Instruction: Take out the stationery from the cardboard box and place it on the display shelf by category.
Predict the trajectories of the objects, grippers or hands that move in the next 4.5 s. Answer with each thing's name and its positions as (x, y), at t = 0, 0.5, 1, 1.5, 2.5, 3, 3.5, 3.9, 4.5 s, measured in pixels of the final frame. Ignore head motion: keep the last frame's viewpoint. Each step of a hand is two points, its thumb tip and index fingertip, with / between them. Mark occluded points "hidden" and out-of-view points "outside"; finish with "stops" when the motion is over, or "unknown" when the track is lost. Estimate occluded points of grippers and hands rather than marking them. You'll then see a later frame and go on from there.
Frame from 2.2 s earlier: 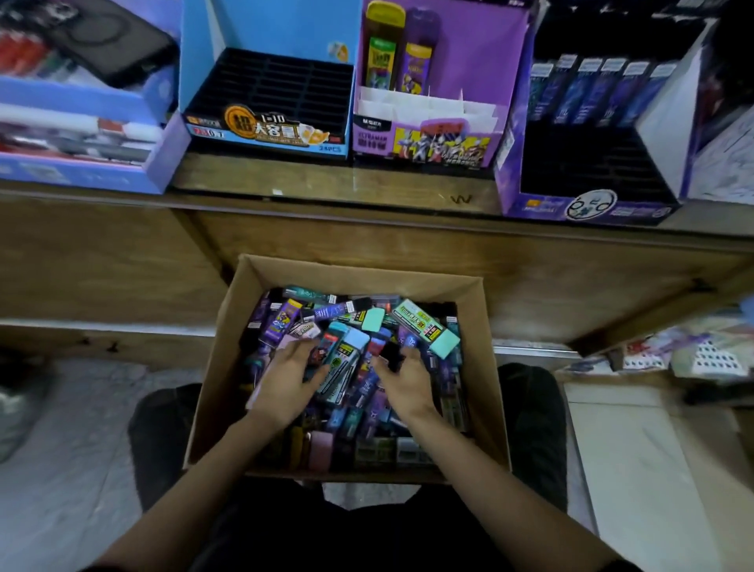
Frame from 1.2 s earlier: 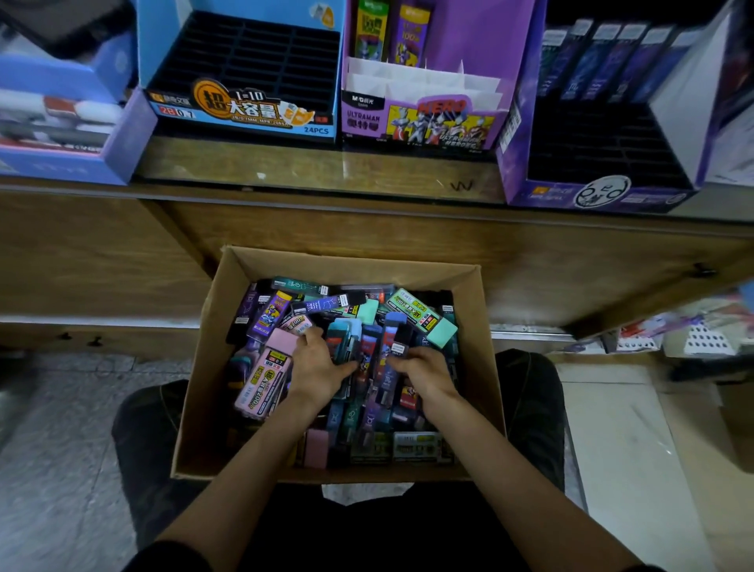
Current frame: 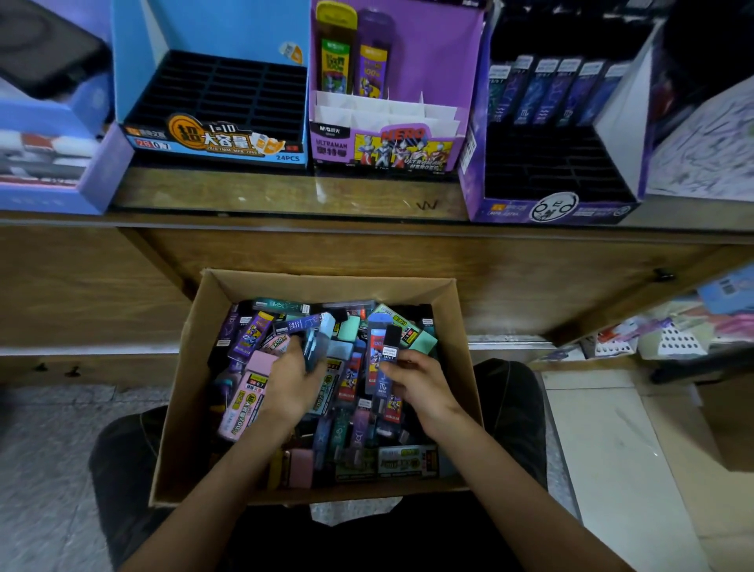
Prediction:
slim dark blue lead case with black cap: (388, 359) (370, 341) (480, 248) (545, 86) hidden hidden hidden hidden hidden
blue-capped lead case with red label: (376, 354) (351, 321) (375, 259) (398, 145) (382, 142) outside (409, 66) stops
wide lead case with light blue cap: (322, 341) (329, 316) (344, 253) (355, 134) (338, 134) (274, 142) (264, 163) (306, 135) (285, 53)
teal lead case with red label: (311, 348) (312, 325) (323, 261) (334, 150) (317, 150) (237, 147) (230, 171) (273, 167) (171, 118)
left hand: (321, 355)/(308, 346) (362, 324)/(356, 308) (381, 263)/(368, 230) (403, 145)/(384, 108) (384, 143)/(376, 104) (273, 109)/(297, 105) (274, 134)/(298, 137) (319, 152)/(316, 142) (206, 93)/(210, 130)
right hand: (379, 367)/(379, 359) (366, 335)/(358, 326) (481, 249)/(475, 247) (543, 74)/(545, 75) (458, 12)/(456, 29) outside (418, 53)/(419, 46) (290, 20)/(312, 93) outside

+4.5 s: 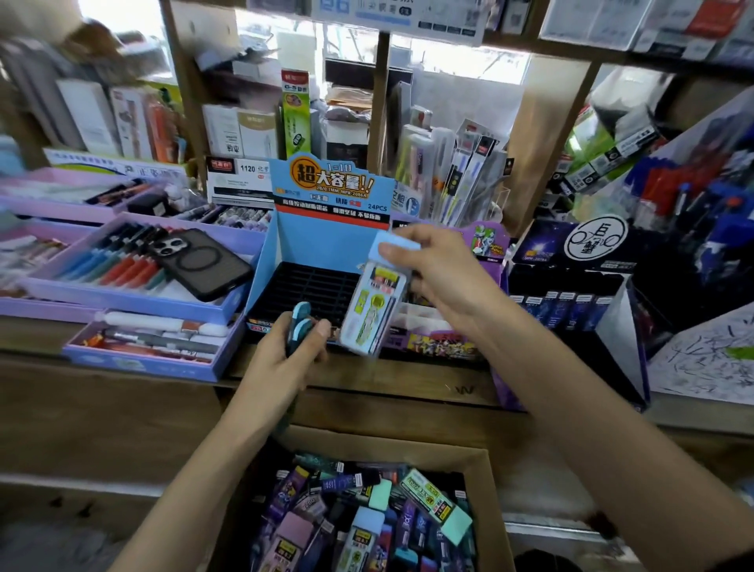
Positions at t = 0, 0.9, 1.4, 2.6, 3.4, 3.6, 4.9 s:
wide lead case with light blue cap: (376, 295) (364, 259) (358, 261) stops
teal lead case with red label: (300, 334) (281, 329) (257, 341) (400, 223) (479, 293) (482, 294) (483, 275)
teal lead case with red label: (297, 321) (280, 321) (254, 337) (262, 317) (377, 320) (409, 317) (475, 295)
left hand: (328, 323)/(320, 338) (302, 330)/(283, 317) (275, 319)/(274, 296) (287, 299)/(272, 284) (391, 306)/(393, 307) (423, 302)/(431, 297) (423, 353)/(428, 323)
right hand: (382, 250)/(381, 247) (355, 232)/(356, 220) (351, 217)/(348, 208) (412, 188)/(411, 183) (475, 274)/(477, 267) (481, 272)/(480, 251) (489, 282)/(489, 268)

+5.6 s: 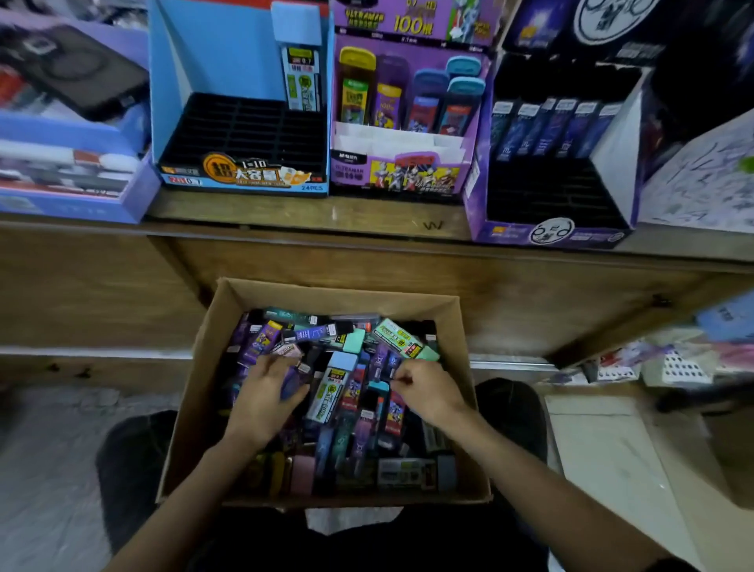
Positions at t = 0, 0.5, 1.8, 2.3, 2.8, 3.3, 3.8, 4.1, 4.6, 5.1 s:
blue-capped lead case with red label: hidden hidden (396, 396) (422, 369) (399, 364) (379, 349) (431, 287) (469, 142) (428, 80) (428, 85)
slim purple lead case with black cap: hidden hidden (401, 446) (429, 417) (378, 397) (359, 375) (361, 312) (341, 213) (316, 177) (331, 177)
wide pink lead case: hidden hidden hidden (394, 391) (351, 363) (339, 349) (350, 290) (330, 193) (302, 158) (319, 162)
wide pink lead case: hidden hidden (288, 409) (293, 402) (327, 378) (324, 365) (322, 295) (294, 198) (265, 163) (286, 172)
wide pink lead case: (277, 389) (282, 396) (278, 400) (278, 392) (311, 376) hidden hidden hidden hidden hidden
left hand: (304, 388)/(295, 363) (309, 415)/(291, 371) (299, 408)/(297, 397) (308, 398)/(302, 386) (337, 356)/(339, 349) (362, 373)/(351, 337) (363, 303)/(349, 273) (342, 204)/(326, 177) (316, 168)/(301, 142) (335, 168)/(322, 145)
right hand: (389, 379)/(393, 384) (347, 434)/(350, 394) (385, 418)/(391, 401) (409, 393)/(423, 370) (369, 374)/(387, 353) (359, 340)/(358, 344) (440, 275)/(440, 272) (480, 120)/(501, 78) (434, 67)/(448, 40) (353, 88)/(357, 103)

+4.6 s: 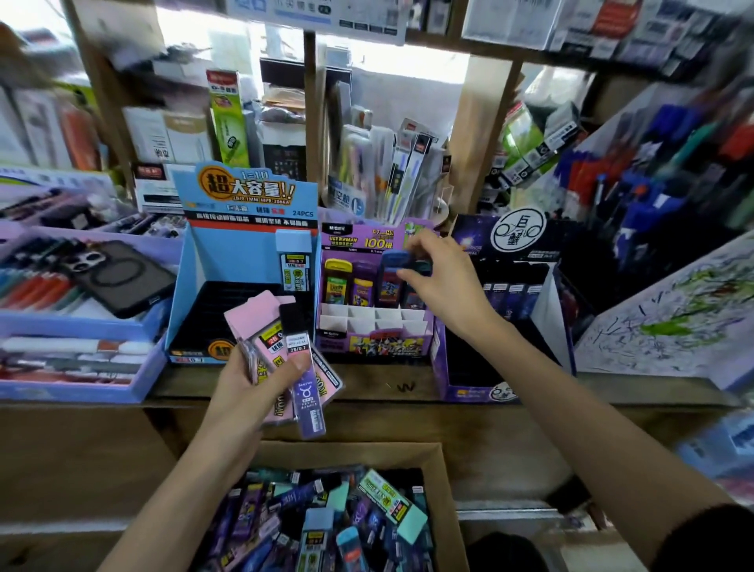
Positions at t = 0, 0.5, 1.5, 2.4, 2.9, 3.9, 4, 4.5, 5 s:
slim purple lead case with black cap: (303, 372) (315, 374) (505, 302) (497, 310) (484, 308) hidden hidden hidden hidden
wide pink lead case: (292, 351) (305, 356) (381, 360) (377, 370) (323, 364) (244, 254) (245, 254) (249, 257) (233, 240)
wide pink lead case: (262, 359) (278, 366) (353, 365) (348, 378) (282, 370) (150, 353) (151, 351) (155, 342) (179, 335)
wide pink lead case: hidden hidden hidden hidden (260, 368) (123, 346) (124, 344) (129, 336) (152, 329)
left hand: (303, 362)/(292, 336) (318, 367)/(309, 337) (381, 352)/(375, 332) (380, 364)/(373, 337) (296, 354)/(302, 339) (156, 336)/(170, 328) (158, 332)/(173, 327) (160, 322)/(180, 315) (186, 318)/(197, 311)
right hand: (395, 271)/(403, 256) (333, 305)/(336, 310) (503, 282)/(512, 270) (492, 273)/(499, 273) (322, 329)/(323, 315) (248, 246)/(249, 225) (247, 243)/(250, 218) (253, 235)/(259, 226) (185, 289)/(188, 290)

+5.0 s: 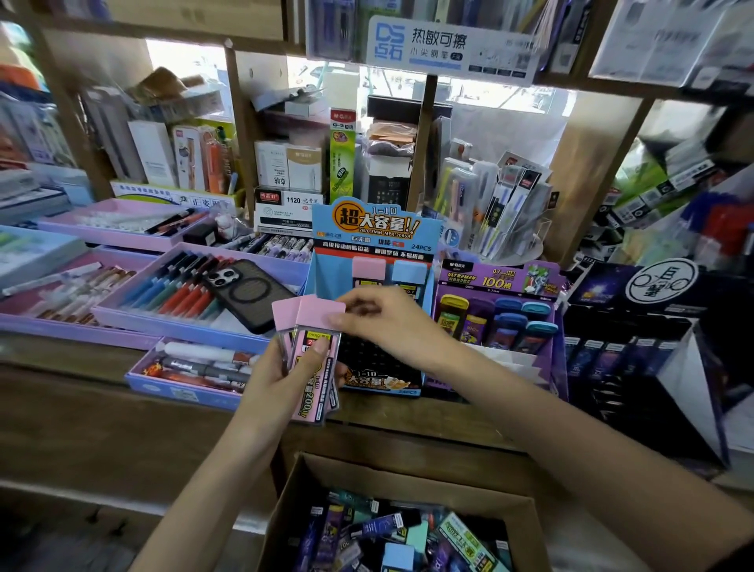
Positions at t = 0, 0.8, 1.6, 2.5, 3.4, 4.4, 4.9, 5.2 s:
wide pink lead case: (315, 359) (367, 286) (367, 291) hidden hidden hidden hidden hidden
wide pink lead case: (292, 350) (284, 376) (304, 364) (364, 291) (364, 297) stops
left hand: (324, 343)/(328, 336) (290, 359)/(299, 359) (313, 345)/(324, 343) (341, 382)/(342, 355) (340, 386)/(340, 360) (376, 550)/(374, 539) outside outside
right hand: (325, 316)/(324, 316) (374, 269)/(376, 260) (362, 268)/(367, 263) (367, 263)/(366, 259) (368, 276)/(366, 260) (464, 515)/(457, 510) outside outside

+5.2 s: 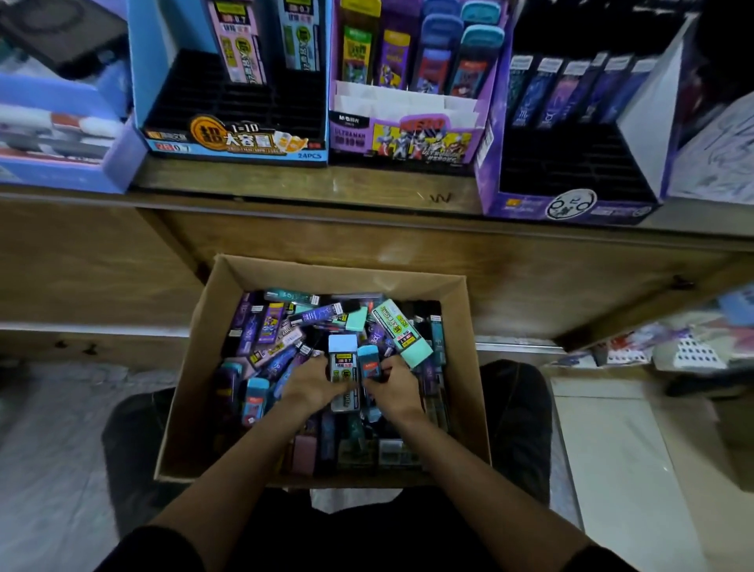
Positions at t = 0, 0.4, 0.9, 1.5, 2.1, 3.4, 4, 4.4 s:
teal lead case with red label: (370, 377) (379, 378) (388, 401) (426, 347) (388, 285) (484, 22) (478, 18) (473, 14)
wide pink lead case: hidden hidden (368, 384) (397, 370) (351, 333) (302, 178) (300, 160) (267, 93)
wide lead case with light blue cap: (344, 373) (314, 381) (303, 387) (305, 331) (335, 309) (267, 145) (260, 122) (192, 118)
blue-capped lead case with red label: hidden hidden hidden (314, 389) (322, 390) (291, 264) (285, 252) (221, 234)
left hand: (356, 379)/(339, 371) (323, 390)/(302, 379) (308, 400)/(287, 375) (314, 343)/(312, 321) (350, 316)/(355, 304) (283, 166)/(301, 153) (282, 144)/(293, 116) (193, 109)/(216, 92)
right hand: (366, 379)/(379, 371) (372, 375)/(375, 370) (373, 400)/(376, 393) (421, 354)/(424, 331) (381, 287)/(376, 283) (491, 28)/outside (423, 34)/(423, 35) (283, 12)/(286, 25)

